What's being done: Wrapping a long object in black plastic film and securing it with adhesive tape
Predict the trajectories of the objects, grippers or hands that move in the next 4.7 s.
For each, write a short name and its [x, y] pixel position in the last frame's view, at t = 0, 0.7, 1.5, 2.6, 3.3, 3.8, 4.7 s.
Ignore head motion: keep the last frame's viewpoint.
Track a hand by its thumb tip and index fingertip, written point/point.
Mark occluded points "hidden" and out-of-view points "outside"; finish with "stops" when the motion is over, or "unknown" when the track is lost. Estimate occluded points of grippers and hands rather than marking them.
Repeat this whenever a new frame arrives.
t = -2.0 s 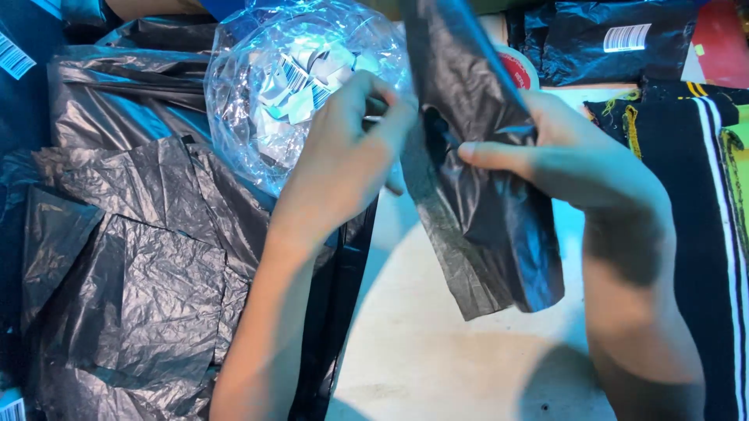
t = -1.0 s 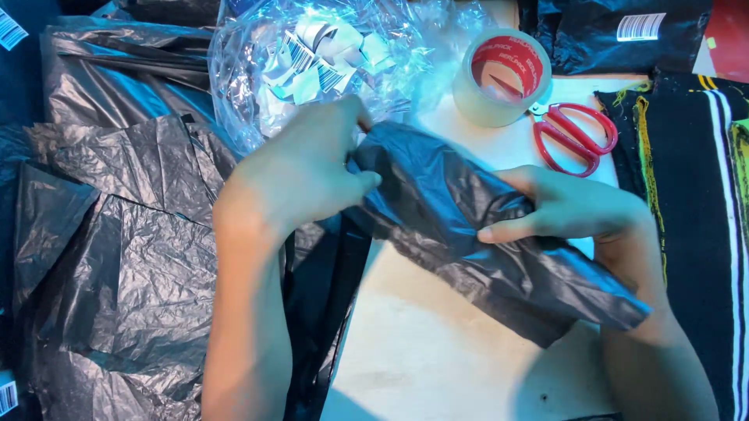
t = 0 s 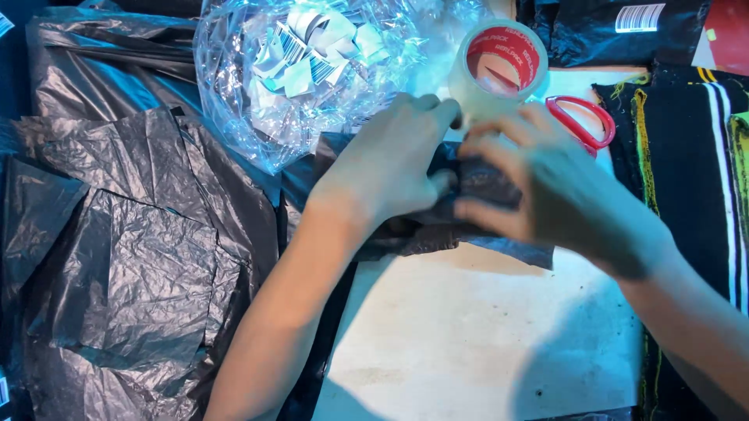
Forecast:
long bundle wrapped in black plastic film: [459, 193] [459, 176] [472, 180] [470, 180] [469, 188] [470, 195] [470, 189]
left hand: [447, 183]/[451, 133] [411, 186]/[440, 134] [433, 171]/[461, 128] [436, 136]/[461, 111] [429, 176]/[462, 137] [464, 214]/[466, 164] [430, 164]/[484, 130]
right hand: [460, 214]/[458, 156] [477, 187]/[475, 158] [492, 182]/[501, 128] [494, 169]/[491, 156] [485, 194]/[498, 155] [487, 190]/[495, 169] [479, 197]/[494, 148]

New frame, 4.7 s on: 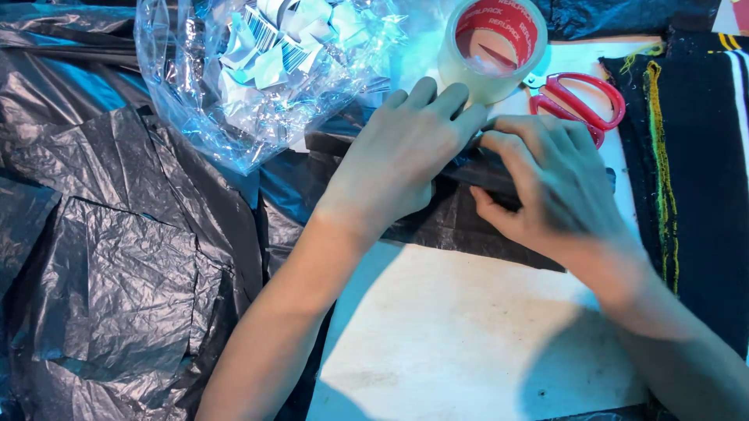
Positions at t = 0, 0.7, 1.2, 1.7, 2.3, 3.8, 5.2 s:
long bundle wrapped in black plastic film: [461, 181] [456, 170] [461, 178] [456, 173] [462, 159] [458, 157] [464, 172]
left hand: [418, 156]/[473, 116] [384, 181]/[444, 117] [428, 172]/[430, 151] [409, 176]/[449, 128] [416, 160]/[468, 102] [431, 169]/[422, 131] [423, 157]/[476, 119]
right hand: [472, 189]/[486, 135] [496, 183]/[498, 151] [463, 239]/[483, 165] [485, 189]/[490, 146] [492, 164]/[500, 125] [490, 151]/[507, 102] [473, 170]/[492, 139]

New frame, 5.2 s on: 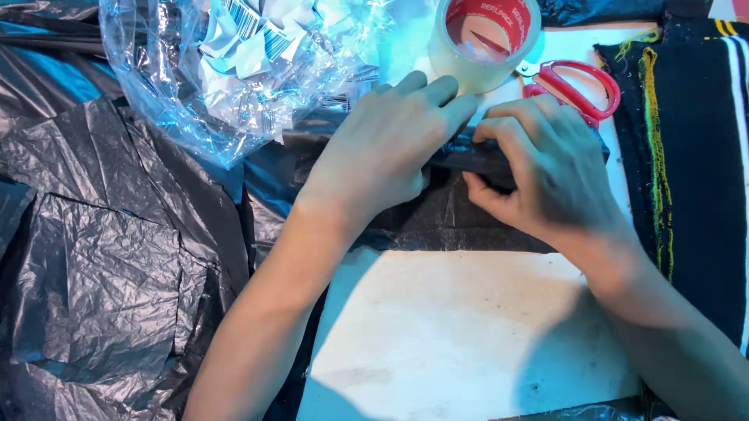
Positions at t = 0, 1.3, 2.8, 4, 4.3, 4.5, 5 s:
long bundle wrapped in black plastic film: [454, 164] [450, 179] [465, 204] [533, 120] [525, 101] [529, 98] [591, 88]
left hand: [412, 149]/[465, 109] [411, 181]/[439, 155] [475, 229]/[449, 176] [503, 169]/[495, 133] [506, 140]/[484, 100] [515, 137]/[495, 98] [522, 117]/[509, 112]
right hand: [464, 162]/[482, 129] [464, 186]/[481, 165] [474, 216]/[468, 175] [551, 167]/[694, 68] [535, 186]/[510, 117] [517, 170]/[522, 123] [536, 170]/[562, 146]

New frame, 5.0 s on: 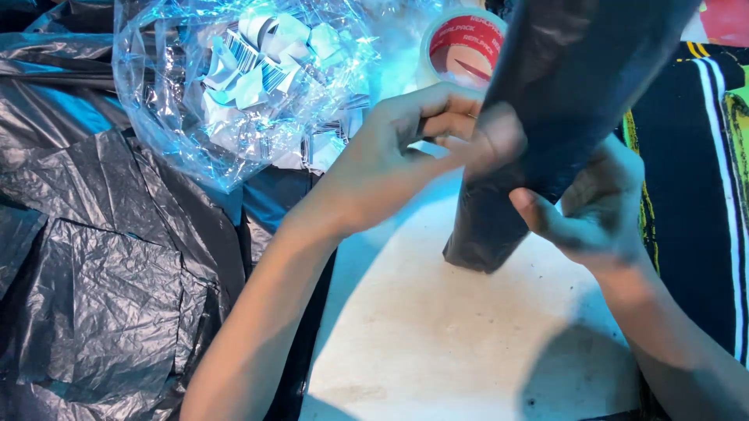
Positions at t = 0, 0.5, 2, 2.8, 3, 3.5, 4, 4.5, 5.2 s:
long bundle wrapped in black plastic film: [556, 117] [462, 204] [462, 204] [458, 203] [455, 203] [442, 202] stops
left hand: [489, 146]/[481, 140] [449, 187]/[457, 188] [401, 198]/[432, 194] [401, 220]/[409, 202] [423, 227]/[407, 203] [401, 207]/[407, 210] [403, 191]/[421, 189] [403, 205]/[412, 196] [426, 230]/[414, 199]
right hand: [516, 190]/[539, 167] [466, 199]/[472, 189] [449, 120]/[469, 61] [477, 145]/[476, 141] [484, 158]/[484, 147] [449, 220]/[438, 207] [442, 227]/[436, 218] [432, 242]/[435, 223] [461, 210]/[459, 171]

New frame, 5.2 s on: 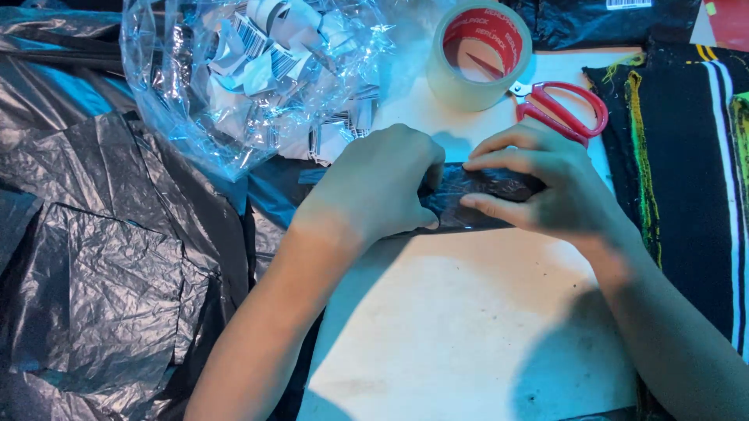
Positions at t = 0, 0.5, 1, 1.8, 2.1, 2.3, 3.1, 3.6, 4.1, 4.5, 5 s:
long bundle wrapped in black plastic film: [454, 198] [457, 203] [459, 202] [421, 139] [435, 196] [433, 219] [423, 187] [457, 211] [448, 249] [456, 246] [458, 253]
left hand: [432, 223]/[421, 191] [445, 193]/[437, 168] [443, 173]/[439, 160] [397, 116]/[393, 119] [425, 207]/[416, 186] [426, 211]/[411, 190] [405, 185]/[386, 166] [466, 162]/[452, 147] [458, 146]/[443, 166] [470, 153]/[455, 121] [467, 150]/[478, 133]
right hand: [470, 203]/[469, 164] [473, 193]/[473, 169] [492, 164]/[475, 170] [457, 107]/[453, 104] [463, 204]/[457, 191] [445, 274]/[442, 242] [553, 122]/[521, 166] [461, 192]/[450, 186] [478, 165]/[466, 182] [491, 155]/[497, 137] [509, 142]/[531, 137]

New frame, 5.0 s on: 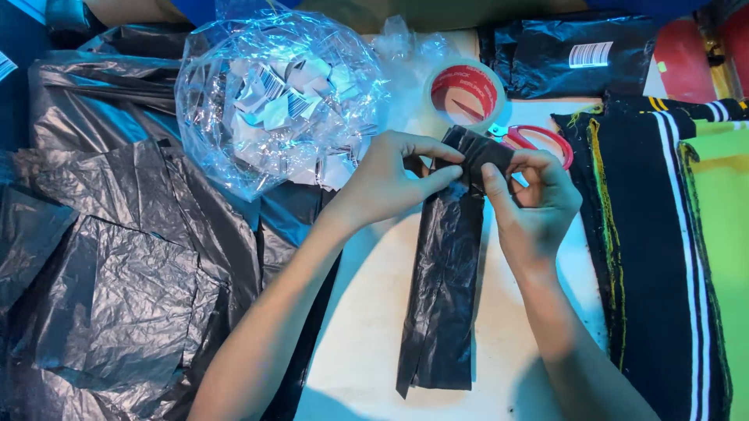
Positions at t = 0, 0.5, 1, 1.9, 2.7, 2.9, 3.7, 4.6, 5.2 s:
long bundle wrapped in black plastic film: [447, 260] [441, 262] [440, 259] [453, 245] [428, 152] [427, 154] [441, 258] [431, 261] [435, 238]
left hand: [454, 170]/[464, 156] [447, 153]/[457, 121] [428, 170]/[432, 119] [447, 157]/[441, 127] [390, 82]/[347, 79] [387, 81]/[347, 70] [453, 175]/[451, 129] [389, 93]/[396, 87] unknown
right hand: [491, 165]/[509, 161] [470, 175]/[483, 154] [472, 173]/[479, 150] [477, 162]/[478, 152] [432, 256]/[433, 203] [436, 253]/[434, 206] [479, 175]/[474, 183] [447, 179]/[475, 145] [296, 364]/[298, 348]

